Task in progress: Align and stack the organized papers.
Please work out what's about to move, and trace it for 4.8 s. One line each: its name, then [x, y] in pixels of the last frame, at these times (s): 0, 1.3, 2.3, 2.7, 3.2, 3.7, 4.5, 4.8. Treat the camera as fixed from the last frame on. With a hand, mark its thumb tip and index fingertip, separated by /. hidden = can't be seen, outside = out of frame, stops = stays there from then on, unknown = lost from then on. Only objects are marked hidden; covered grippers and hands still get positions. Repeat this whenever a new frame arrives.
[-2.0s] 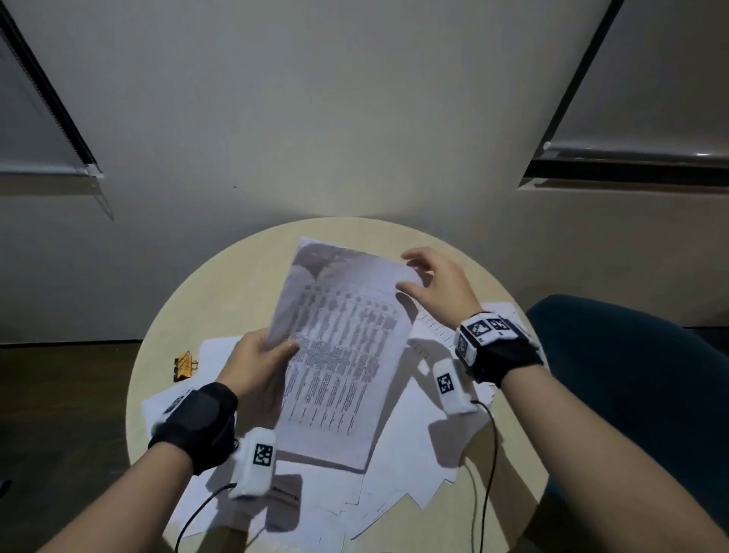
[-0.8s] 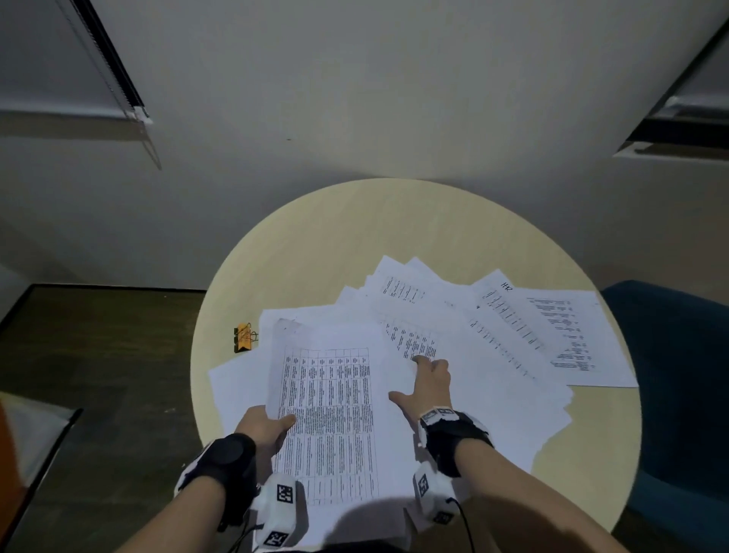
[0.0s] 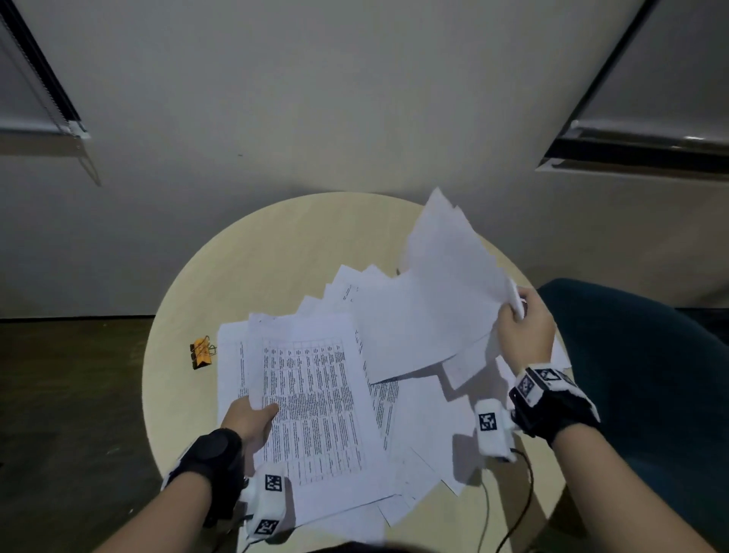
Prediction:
stack of printed papers: [313, 410] [298, 431] [311, 405] [311, 393] [310, 400] [278, 407] [315, 407] [310, 417]
printed paper sheets: [439, 296] [390, 345] hidden hidden hidden hidden hidden hidden
printed table sheet: hidden hidden [388, 362] [379, 355] [449, 315] [335, 394] hidden hidden
printed table sheet: hidden hidden hidden hidden hidden [428, 378] [425, 353] [362, 318]
left hand: [275, 409]/[267, 417] [258, 417]/[254, 423] [277, 397]/[274, 411] [284, 396]/[272, 398] [272, 396]/[257, 414] [259, 377]/[270, 395] [266, 420]/[265, 425] [267, 399]/[276, 414]
right hand: [513, 309]/[508, 295] [408, 399]/[396, 390] [371, 364]/[389, 348] [373, 368]/[397, 350] [488, 303]/[490, 305] [367, 357]/[369, 370] [483, 351]/[480, 361] [387, 405]/[363, 379]

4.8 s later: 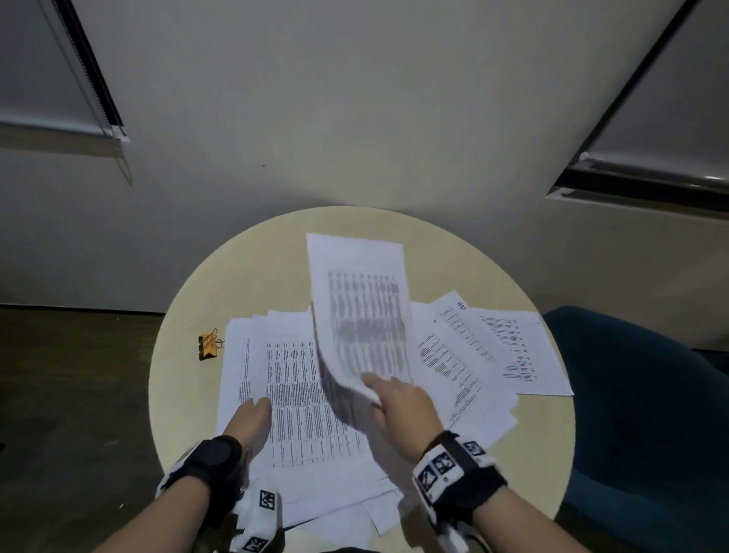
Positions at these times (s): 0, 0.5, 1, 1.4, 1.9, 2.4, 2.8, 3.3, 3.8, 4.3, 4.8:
stack of printed papers: [305, 416] [309, 413] [318, 404] [318, 402] [301, 413] [345, 367] [353, 300] [362, 316] [359, 333] [353, 332] [369, 349]
sheet marked HR: hidden [412, 392] [412, 396] [428, 332] [316, 383] hidden hidden hidden hidden hidden hidden
left hand: [266, 394]/[273, 410] [269, 404]/[259, 421] [285, 404]/[265, 395] [283, 394]/[263, 419] [286, 369]/[280, 392] [309, 373]/[298, 383] [327, 322]/[299, 339] [340, 325]/[325, 300] [316, 319]/[333, 315] [289, 321]/[266, 305] [312, 371]/[301, 351]
right hand: [380, 406]/[359, 379] [369, 395]/[381, 377] [420, 409]/[433, 389] [486, 348]/[489, 340] [327, 471]/[315, 441] [370, 364]/[386, 369] [391, 303]/[404, 303] [399, 312]/[404, 302] [411, 294]/[402, 252] [435, 335]/[439, 321] [411, 379]/[428, 375]

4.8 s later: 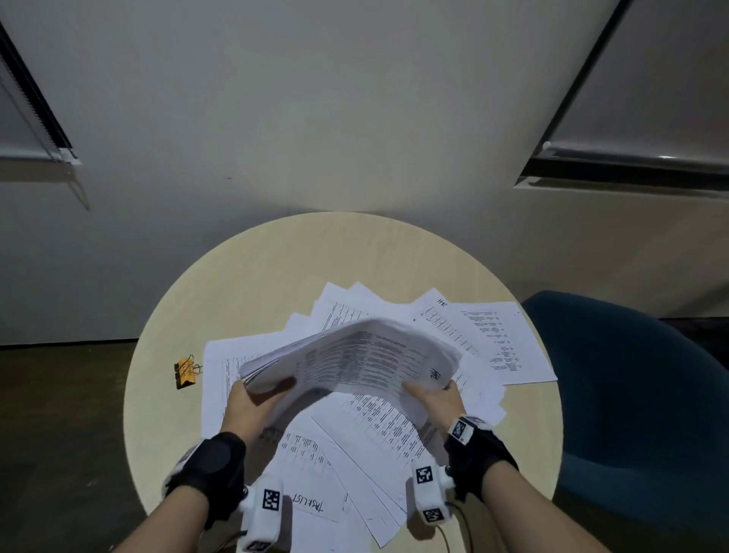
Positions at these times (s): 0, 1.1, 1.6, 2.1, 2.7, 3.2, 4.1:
stack of printed papers: [353, 359] [272, 412] [287, 421] [291, 429] stops
printed table sheet: [393, 416] [403, 394] [401, 381] [402, 378] [389, 378] [382, 384] [433, 357]
left hand: [296, 389]/[283, 369] [242, 411]/[225, 427] [260, 419]/[239, 431] [262, 425]/[242, 429] stops
right hand: [398, 384]/[416, 377] [422, 372]/[431, 372] [414, 411]/[459, 392] [406, 408]/[460, 396] [392, 423]/[435, 385] [437, 415]/[436, 415] [466, 382]/[467, 391]

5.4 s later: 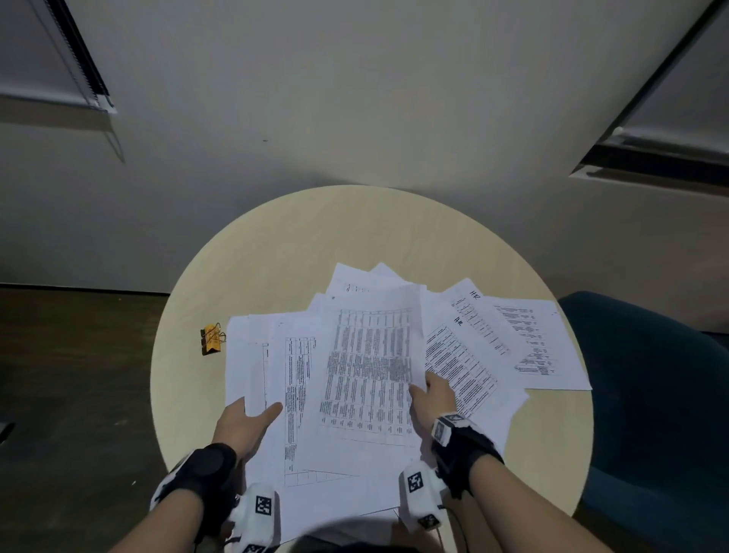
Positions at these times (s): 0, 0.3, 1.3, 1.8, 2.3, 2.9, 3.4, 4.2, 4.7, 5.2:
stack of printed papers: [294, 428] [319, 416] [317, 404] [315, 401] [315, 399] [324, 411] [365, 277] [379, 310] [383, 321] [372, 285]
printed table sheet: [367, 371] [331, 386] hidden hidden hidden hidden hidden hidden hidden hidden
bunch of printed sheets: [359, 283] [359, 283] [459, 345] [481, 359] [494, 335] [343, 373] hidden hidden hidden hidden
left hand: [279, 400]/[266, 416] [275, 387]/[260, 398] [264, 400]/[262, 414] [264, 401]/[251, 403] [262, 401]/[258, 415] [290, 393]/[258, 388] [309, 303]/[314, 290] [341, 311]/[340, 295] [358, 318]/[349, 302] [311, 328]/[307, 327]
right hand: [411, 384]/[413, 390] [379, 386]/[389, 382] [500, 379]/[514, 379] [502, 396]/[514, 416] [489, 367]/[496, 368] [369, 435]/[381, 405] [402, 307]/[411, 312] [409, 318]/[439, 283] [407, 272]/[404, 261] [472, 262]/[481, 262]

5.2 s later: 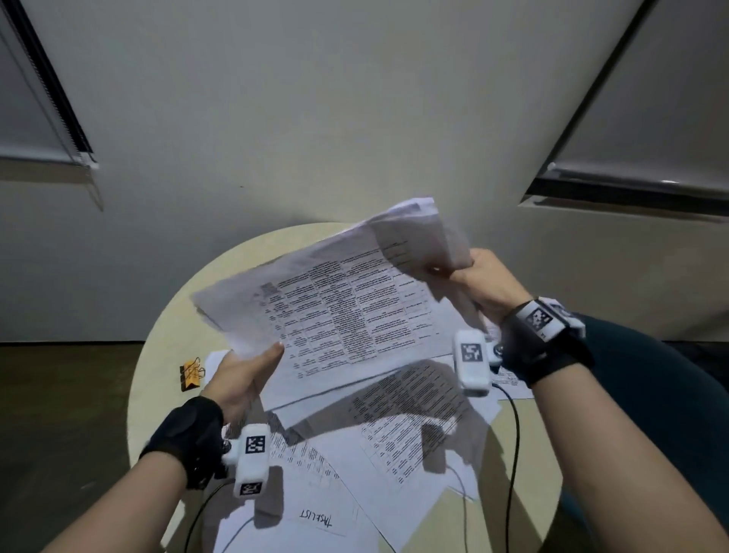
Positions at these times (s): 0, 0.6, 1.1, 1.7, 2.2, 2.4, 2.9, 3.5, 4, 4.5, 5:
stack of printed papers: [342, 306] [342, 379] [344, 366] [343, 367] [338, 335] [327, 347] [293, 420] [291, 420] [291, 423] [286, 427] [266, 414]
printed sheets marked SA: [410, 416] [410, 416] [410, 416] [410, 416] [410, 416] [410, 416] [414, 412] [436, 368] [441, 349] [416, 391] [337, 378]
left hand: [288, 347]/[286, 351] [281, 383]/[272, 362] [285, 373]/[278, 359] [287, 376]/[279, 363] [305, 344]/[291, 339] [287, 350]/[273, 361] [262, 425]/[247, 445] [263, 424]/[245, 444] [260, 431]/[241, 444] [261, 431]/[241, 445] [253, 403]/[241, 438]
right hand: [428, 279]/[435, 278] [417, 394]/[418, 370] [409, 380]/[410, 361] [406, 387]/[410, 377] [390, 296]/[390, 301] [410, 268]/[410, 256] [429, 417]/[471, 425] [470, 387]/[482, 395] [472, 376]/[470, 392] [431, 427]/[450, 436] [359, 419]/[371, 413]

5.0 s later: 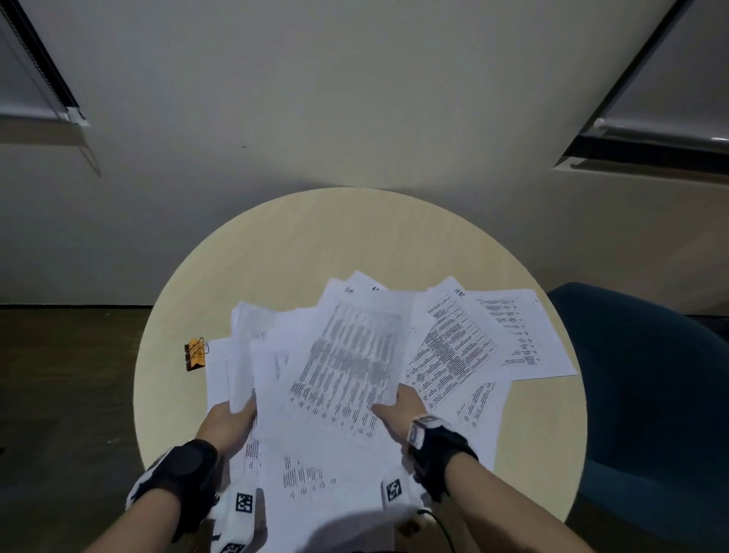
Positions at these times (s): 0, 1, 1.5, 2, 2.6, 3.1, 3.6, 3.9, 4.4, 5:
stack of printed papers: [273, 399] [293, 417] [282, 414] [271, 420] [292, 425] [290, 424] [286, 417] [285, 414] [287, 416] [284, 431]
printed sheets marked SA: [347, 367] [305, 410] hidden hidden hidden hidden hidden hidden hidden hidden
sheet marked HR: [376, 318] [376, 310] [475, 333] [365, 404] [300, 418] hidden hidden hidden hidden hidden
sheets marked Task List: hidden hidden [379, 380] [379, 380] [389, 374] [451, 356] [442, 351] [485, 344] [519, 299] [324, 384]
left hand: [260, 387]/[248, 424] [260, 415]/[244, 432] [242, 416]/[236, 437] [242, 413]/[234, 433] [255, 419]/[246, 432] [255, 415]/[240, 422] [250, 412]/[240, 420] [247, 408]/[227, 419] [251, 412]/[239, 430] [265, 411]/[251, 433]
right hand: [370, 405]/[383, 400] [373, 366]/[404, 369] [511, 353]/[506, 360] [401, 388]/[400, 385] [379, 393]/[416, 381] [488, 368]/[497, 373] [470, 371]/[487, 377] [506, 368]/[503, 395] [506, 333]/[507, 346] [340, 407]/[363, 381]

